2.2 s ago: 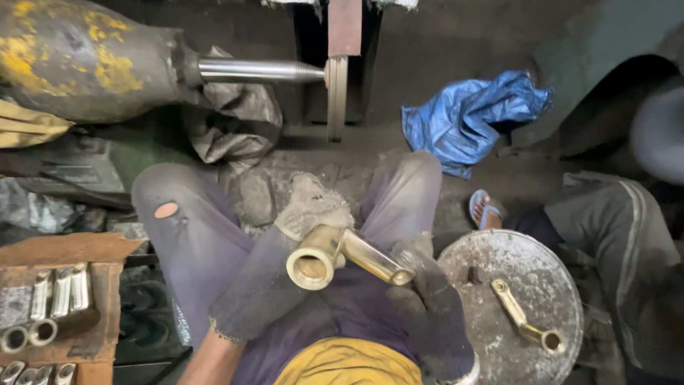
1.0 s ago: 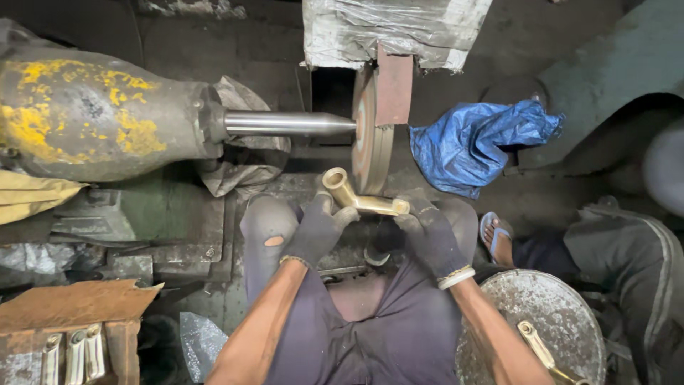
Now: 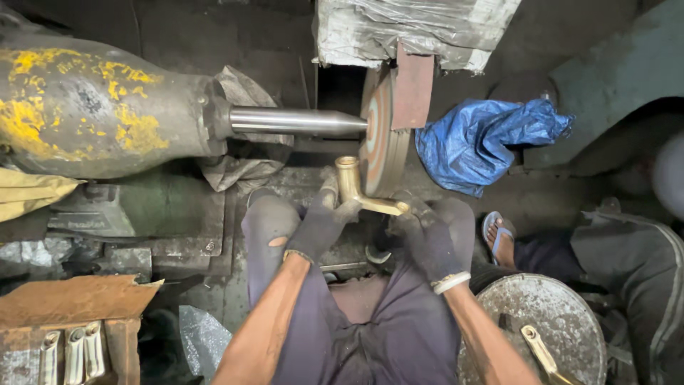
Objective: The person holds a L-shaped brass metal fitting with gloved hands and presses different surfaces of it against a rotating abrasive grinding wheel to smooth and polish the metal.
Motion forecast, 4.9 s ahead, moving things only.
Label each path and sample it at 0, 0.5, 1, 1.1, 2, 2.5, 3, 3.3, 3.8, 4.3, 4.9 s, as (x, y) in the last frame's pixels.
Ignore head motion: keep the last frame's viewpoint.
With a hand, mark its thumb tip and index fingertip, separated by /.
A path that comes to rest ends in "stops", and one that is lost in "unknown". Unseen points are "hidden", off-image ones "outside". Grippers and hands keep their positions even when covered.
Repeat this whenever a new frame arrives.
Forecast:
L-shaped brass fitting: (363, 199) (361, 196) (354, 194) (352, 196) (354, 204) (344, 192) (348, 191) (346, 265) (448, 315) (386, 243) (384, 213)
small dark polishing compound block: (502, 319) (502, 319) (502, 319) (502, 319) (502, 319) (502, 319) (502, 319) (502, 319) (511, 316) (519, 312) hidden
left hand: (356, 202)/(347, 172) (353, 199)/(347, 180) (346, 195)/(346, 191) (344, 198)/(339, 194) (350, 229)/(337, 194) (346, 205)/(324, 196) (351, 195)/(338, 188) (326, 277)/(341, 263) (358, 301)/(369, 279) (353, 247)/(363, 249) (351, 224)/(349, 211)
right hand: (404, 216)/(399, 200) (403, 214)/(403, 206) (394, 209)/(392, 201) (388, 209)/(385, 211) (385, 212)/(384, 211) (381, 205)/(376, 203) (391, 223)/(386, 210) (423, 280)/(406, 251) (454, 325)/(483, 294) (535, 315)/(537, 318) (476, 282)/(458, 276)

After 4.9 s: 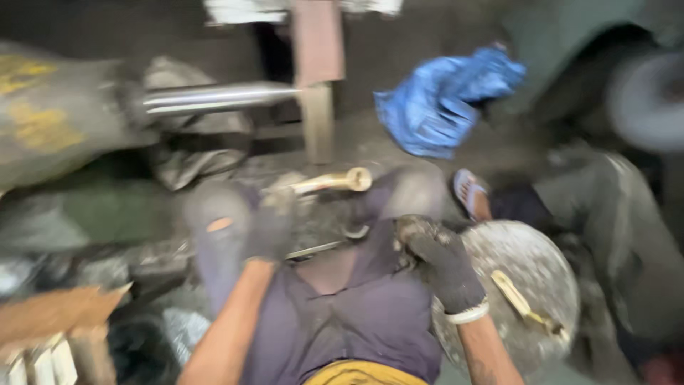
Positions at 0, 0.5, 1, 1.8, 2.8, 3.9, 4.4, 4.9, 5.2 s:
L-shaped brass fitting: (331, 182) (333, 169) (335, 171) (342, 210) (331, 168) (331, 164) (333, 167) (371, 246) (373, 256)
left hand: (298, 197)/(296, 184) (291, 179)/(297, 168) (292, 180)/(297, 168) (284, 222)/(299, 203) (287, 180)/(296, 171) (289, 177)/(289, 164) (294, 185)/(299, 183) (300, 244)/(316, 227) (307, 260)/(330, 246)
right hand: (417, 237)/(402, 234) (313, 176)/(310, 191) (314, 180)/(308, 187) (383, 237)/(388, 207) (338, 180)/(342, 189) (345, 191)/(339, 178) (345, 185)/(337, 173) (409, 241)/(401, 218) (426, 239)/(396, 233)

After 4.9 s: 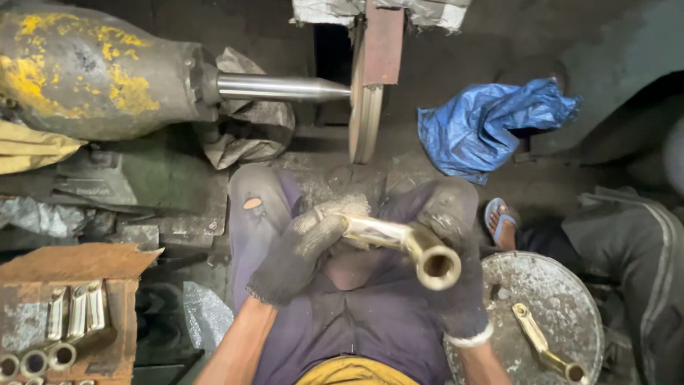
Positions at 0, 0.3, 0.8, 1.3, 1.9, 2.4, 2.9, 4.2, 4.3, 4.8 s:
L-shaped brass fitting: (404, 240) (406, 247) (387, 178) (385, 171) stops
left hand: (339, 225)/(355, 214) (348, 238)/(369, 230) (356, 185)/(347, 174) (355, 176)/(355, 169) (353, 176)/(350, 169) (351, 174)/(348, 167) (355, 173)/(350, 165) (361, 172)/(355, 169) (363, 172)/(357, 168) (357, 173)/(351, 173)
right hand: (441, 241)/(436, 219) (459, 241)/(428, 233) (393, 196)/(398, 179) (390, 185)/(400, 163) (389, 182)/(398, 159) (381, 176)/(389, 174) (379, 170)/(387, 164) (390, 173)/(400, 182) (388, 173)/(408, 183) (380, 164)/(389, 169)

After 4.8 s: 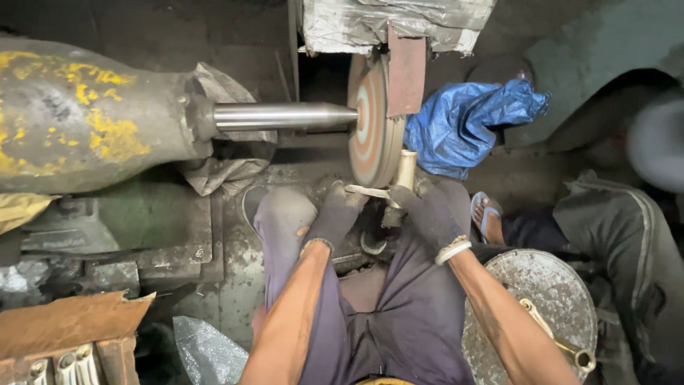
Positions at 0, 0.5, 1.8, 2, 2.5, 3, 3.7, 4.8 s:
L-shaped brass fitting: (389, 190) (419, 293) (378, 196) (378, 193) (395, 192) (384, 188) (378, 188) (384, 184)
left hand: (362, 195)/(353, 194) (375, 256)/(392, 246) (342, 220)/(338, 204) (342, 218)/(340, 207) (360, 207)/(348, 199) (352, 214)/(352, 208) (348, 205)/(337, 193) (358, 211)/(357, 204)
right hand: (393, 188)/(399, 191) (415, 319)/(427, 280) (379, 211)/(384, 180) (381, 210)/(382, 194) (398, 208)/(400, 204) (386, 200)/(396, 202) (387, 194)/(388, 199) (395, 187)/(392, 197)

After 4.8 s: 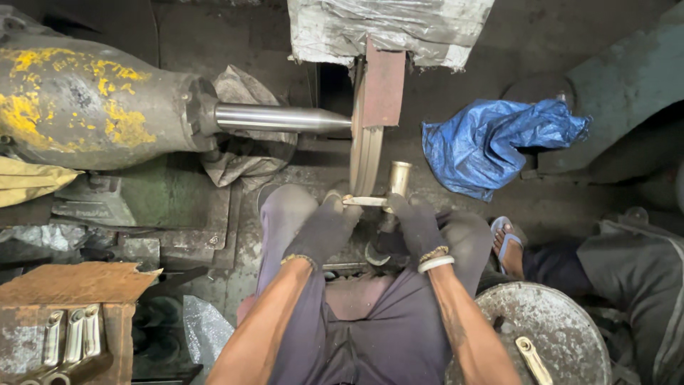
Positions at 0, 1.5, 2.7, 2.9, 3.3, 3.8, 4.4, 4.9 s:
L-shaped brass fitting: (383, 198) (406, 338) (385, 244) (376, 213) (381, 204) (373, 199) (369, 201) (389, 218)
left hand: (350, 220)/(353, 214) (381, 295)/(407, 286) (324, 260)/(335, 243) (320, 234)/(331, 217) (338, 213)/(339, 204) (332, 202)/(332, 199) (328, 204)/(331, 209) (343, 213)/(351, 227)
right hand: (394, 202)/(393, 212) (413, 335)/(428, 318) (395, 259)/(401, 242) (384, 228)/(387, 223) (389, 213)/(382, 211) (385, 206)/(382, 207) (381, 203)/(379, 208) (402, 226)/(396, 230)

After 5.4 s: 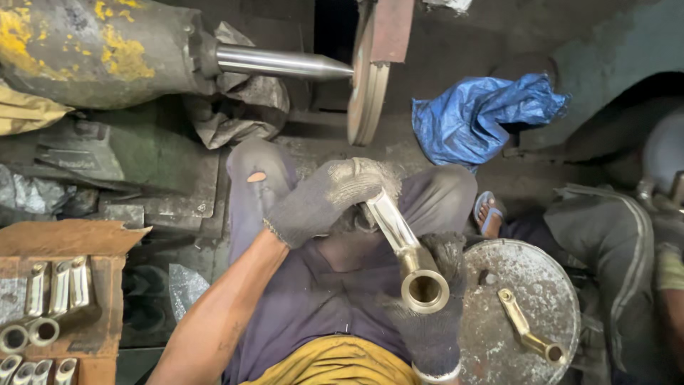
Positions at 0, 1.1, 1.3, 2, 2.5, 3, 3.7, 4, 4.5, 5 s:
L-shaped brass fitting: (406, 248) (361, 167) (354, 158) (372, 155) (378, 156) (379, 157) (370, 156) (369, 156) (385, 157) (389, 270)
left hand: (376, 187)/(389, 195) (310, 173)/(310, 169) (306, 175)/(313, 164) (335, 159)/(329, 151) (337, 165)/(332, 162) (345, 167)/(349, 159) (331, 172)/(338, 162) (330, 168)/(337, 163) (347, 161)/(341, 162) (372, 208)/(383, 211)
right hand: (392, 283)/(421, 250) (356, 183)/(363, 172) (349, 174)/(356, 159) (370, 169)/(374, 171) (391, 175)/(387, 157) (396, 179)/(393, 158) (389, 178)/(386, 152) (388, 176)/(383, 153) (394, 169)/(394, 169) (378, 296)/(398, 259)

